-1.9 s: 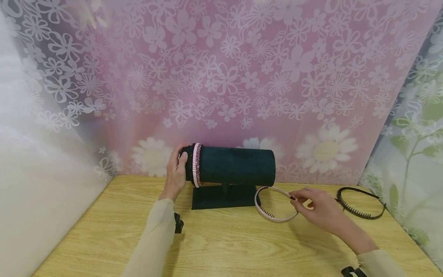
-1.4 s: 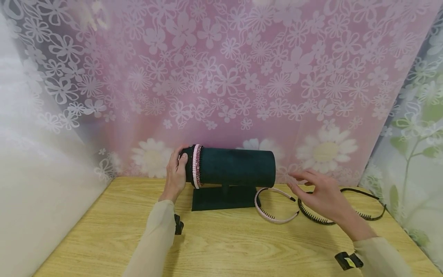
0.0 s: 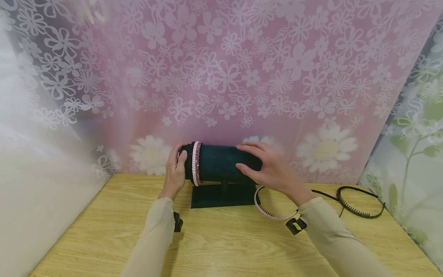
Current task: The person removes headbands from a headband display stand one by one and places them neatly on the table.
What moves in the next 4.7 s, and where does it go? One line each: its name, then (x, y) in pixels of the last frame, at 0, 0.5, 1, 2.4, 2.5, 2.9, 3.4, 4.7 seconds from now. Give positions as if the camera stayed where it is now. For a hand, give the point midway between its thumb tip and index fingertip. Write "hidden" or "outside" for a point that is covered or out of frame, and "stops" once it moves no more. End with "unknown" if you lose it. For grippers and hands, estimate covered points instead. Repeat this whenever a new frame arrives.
glittery dark pink headband: (198, 163) (198, 163) (198, 163) (198, 162) (198, 162) (203, 163) (204, 163) (218, 163)
right hand: (241, 158) (223, 152) (210, 153) (203, 152) (203, 153) (207, 152) (207, 155) (222, 156)

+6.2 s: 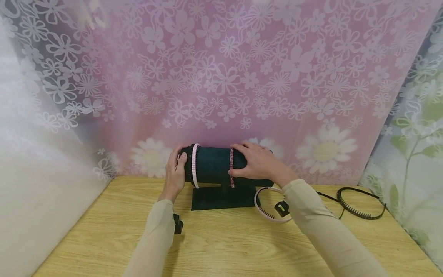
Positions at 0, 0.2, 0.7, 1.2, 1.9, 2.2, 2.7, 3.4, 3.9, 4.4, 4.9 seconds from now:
glittery dark pink headband: (231, 166) (234, 167) (238, 167) (242, 167) (248, 168) (250, 168) (254, 169) (260, 167) (263, 164) (267, 164) (268, 164)

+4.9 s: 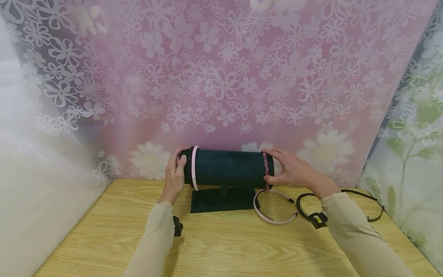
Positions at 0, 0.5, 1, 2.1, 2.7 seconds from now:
glittery dark pink headband: (267, 170) (269, 169) (269, 168) (280, 164) (299, 176)
right hand: (267, 164) (269, 163) (272, 167) (286, 172) (309, 188)

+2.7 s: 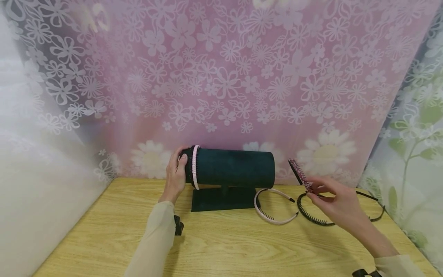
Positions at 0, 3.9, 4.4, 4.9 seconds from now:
glittery dark pink headband: (300, 175) (386, 246) stops

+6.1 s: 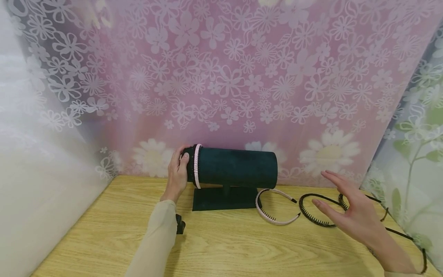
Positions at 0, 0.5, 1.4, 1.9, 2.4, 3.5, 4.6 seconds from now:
right hand: (322, 187) (304, 180) (271, 166) (253, 160) (235, 153) (210, 149) (202, 155)

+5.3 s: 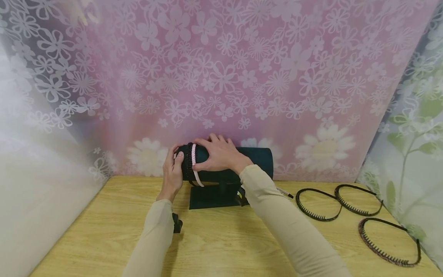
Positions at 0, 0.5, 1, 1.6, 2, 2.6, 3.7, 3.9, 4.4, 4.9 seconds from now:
pale pink ribbed headband: (194, 164) (196, 165) (200, 164) (205, 165) (205, 165) (207, 165) (218, 166) (220, 166) (224, 166) (229, 166)
right hand: (198, 154) (200, 155) (204, 156) (208, 156) (210, 157) (210, 158) (221, 158) (223, 158) (227, 158) (232, 158)

